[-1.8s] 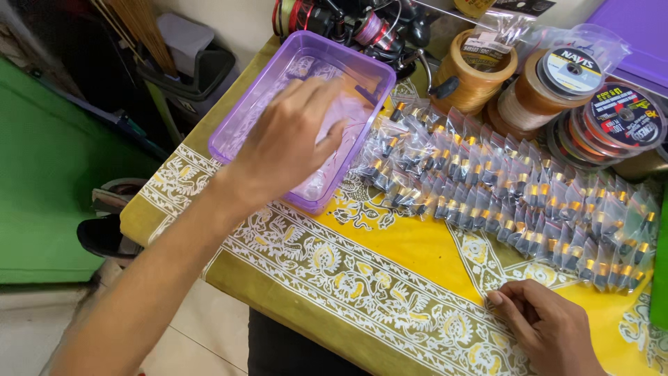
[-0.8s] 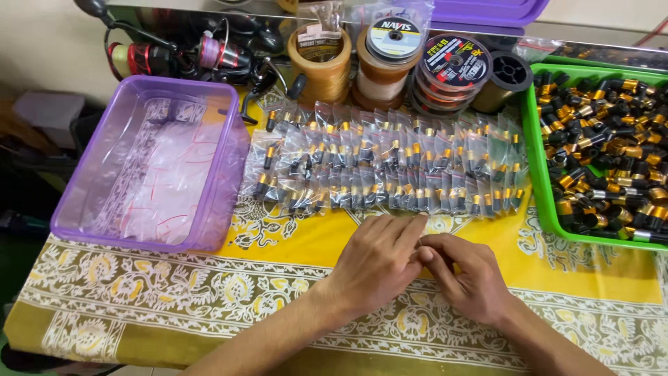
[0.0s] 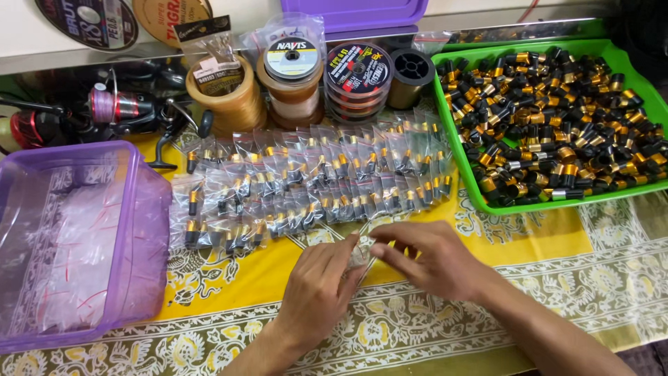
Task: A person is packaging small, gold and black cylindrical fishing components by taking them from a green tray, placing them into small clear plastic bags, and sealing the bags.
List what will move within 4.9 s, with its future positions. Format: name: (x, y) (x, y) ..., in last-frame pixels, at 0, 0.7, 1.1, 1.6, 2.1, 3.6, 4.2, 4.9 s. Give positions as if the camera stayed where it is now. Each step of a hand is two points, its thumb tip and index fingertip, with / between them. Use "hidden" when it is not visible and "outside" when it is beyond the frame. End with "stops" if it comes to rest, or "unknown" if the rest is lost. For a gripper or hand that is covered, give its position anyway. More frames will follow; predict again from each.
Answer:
small clear zip bag: (360, 251) (361, 263) (357, 267) (333, 283) (341, 277) (321, 252) (331, 247) (341, 251)
gold and black cylindrical component: hidden hidden hidden hidden hidden (316, 260) (326, 261) (337, 261)
left hand: (366, 270)/(356, 237) (371, 277)/(365, 248) (367, 280)/(361, 248) (342, 299)/(332, 258) (347, 298)/(342, 255) (341, 262)/(322, 225) (330, 246)/(339, 237) (335, 250)/(344, 252)
right hand: (376, 253)/(370, 236) (500, 114)/(518, 77) (511, 148)/(506, 112) (519, 160)/(504, 146) (535, 96)/(540, 86) (334, 258)/(334, 251) (351, 248)/(350, 237) (355, 254)/(355, 240)

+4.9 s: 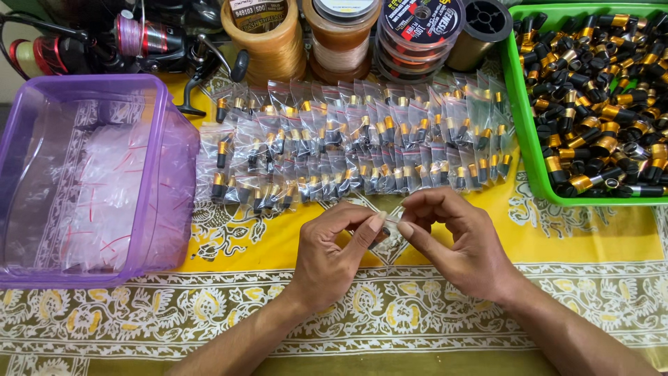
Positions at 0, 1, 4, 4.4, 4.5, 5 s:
small clear zip bag: (386, 225) (384, 249) (225, 190) stops
gold and black cylindrical component: (380, 235) (380, 256) hidden (226, 198) stops
left hand: (382, 223)/(390, 226) (381, 232)/(387, 231) (223, 194)/(219, 193) (237, 230)/(234, 224) (218, 251)/(216, 246) (44, 209)/(65, 186)
right hand: (401, 229)/(401, 214) (390, 235)/(389, 233) unknown

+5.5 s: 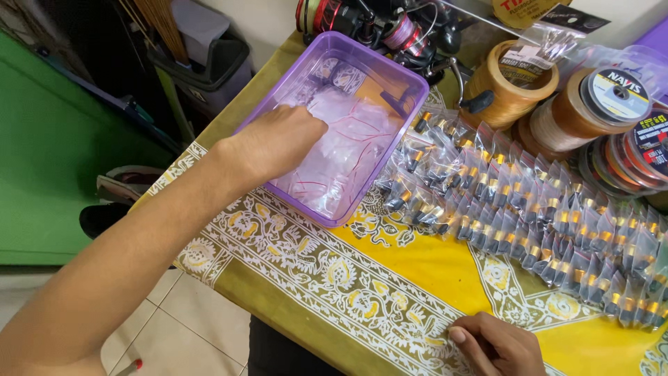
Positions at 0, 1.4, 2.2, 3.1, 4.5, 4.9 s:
small clear zip bag: hidden (572, 319) (558, 304) (579, 323) (540, 323) (552, 313)
left hand: (286, 136)/(302, 145) (610, 357)/(545, 320) (570, 327)/(567, 286) (574, 338)/(570, 300) (538, 341)/(550, 309) (556, 337)/(564, 297)
right hand: (454, 328)/(453, 339) (561, 338)/(568, 290) (571, 343)/(583, 310) (589, 345)/(581, 311) outside outside

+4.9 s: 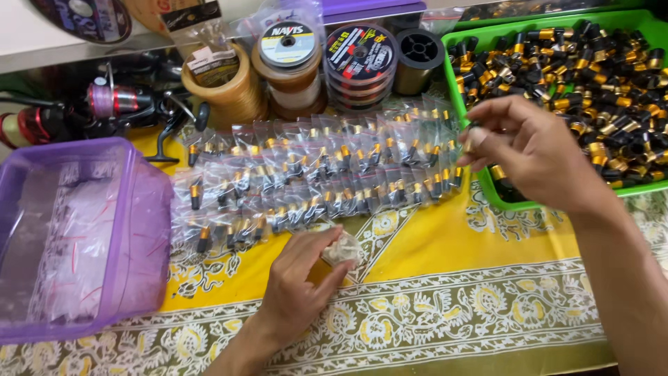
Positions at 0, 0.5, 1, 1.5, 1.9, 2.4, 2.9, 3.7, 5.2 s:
small clear zip bag: (340, 250) (335, 240) (326, 241) (340, 242) (341, 246) (342, 253) (345, 259) (344, 242) (193, 196)
gold and black cylindrical component: (469, 136) (344, 235) (321, 251) (326, 257) (331, 262) (334, 264) (338, 270) (338, 253) (193, 211)
left hand: (355, 266)/(340, 231) (344, 258)/(329, 225) (339, 260)/(321, 218) (336, 247)/(338, 233) (332, 245)/(337, 238) (332, 246)/(340, 243) (332, 250)/(339, 247) (324, 243)/(333, 227) (180, 224)/(182, 205)
right hand: (474, 144)/(468, 125) (347, 250)/(338, 231) (334, 248)/(326, 248) (349, 245)/(339, 237) (353, 248)/(346, 230) (344, 249)/(338, 242) (340, 254)/(343, 255) (358, 237)/(354, 240) (337, 274)/(342, 271)

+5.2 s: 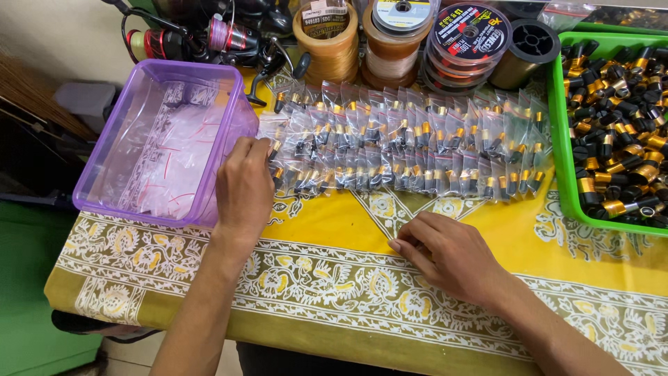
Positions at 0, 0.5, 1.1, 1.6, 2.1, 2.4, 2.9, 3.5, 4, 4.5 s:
small clear zip bag: hidden hidden hidden hidden (165, 160) (129, 127) (302, 209) (411, 225) (413, 210) (412, 218)
left hand: (263, 160)/(269, 143) (263, 161)/(272, 146) (136, 155)/(163, 144) (153, 187)/(177, 159) (152, 157)/(147, 169) (121, 122)/(124, 124) (292, 193)/(303, 191) (421, 204)/(391, 216) (421, 214)/(422, 189) (426, 232)/(421, 208)
right hand: (397, 241)/(401, 241) (395, 243)/(401, 241) (395, 243)/(403, 243) (396, 241)/(402, 242) (398, 241)/(405, 242) (396, 240)/(402, 242) (401, 235)/(403, 234) (408, 222)/(403, 228) (428, 207)/(411, 208) (425, 228)/(419, 221)

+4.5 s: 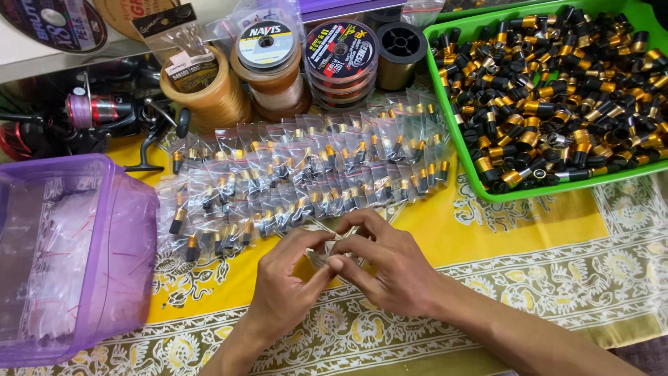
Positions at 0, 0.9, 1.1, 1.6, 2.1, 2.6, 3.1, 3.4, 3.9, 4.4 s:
gold and black cylindrical component: hidden hidden hidden hidden hidden hidden (562, 59) (446, 125) (317, 243) (310, 263)
left hand: (342, 263)/(333, 239) (341, 259)/(333, 229) (345, 262)/(333, 231) (347, 266)/(335, 231) (341, 271)/(331, 233) (344, 266)/(335, 233) (344, 264)/(333, 229) (335, 258)/(323, 222) (335, 257)/(323, 224) (344, 270)/(327, 227)
right hand: (334, 264)/(333, 254) (338, 258)/(337, 249) (374, 218)/(371, 210) (567, 58)/(560, 57) (546, 81)/(544, 85) (529, 89)/(564, 82) (563, 57)/(569, 59) (451, 138)/(449, 128) (330, 246)/(318, 235) (331, 265)/(331, 261)

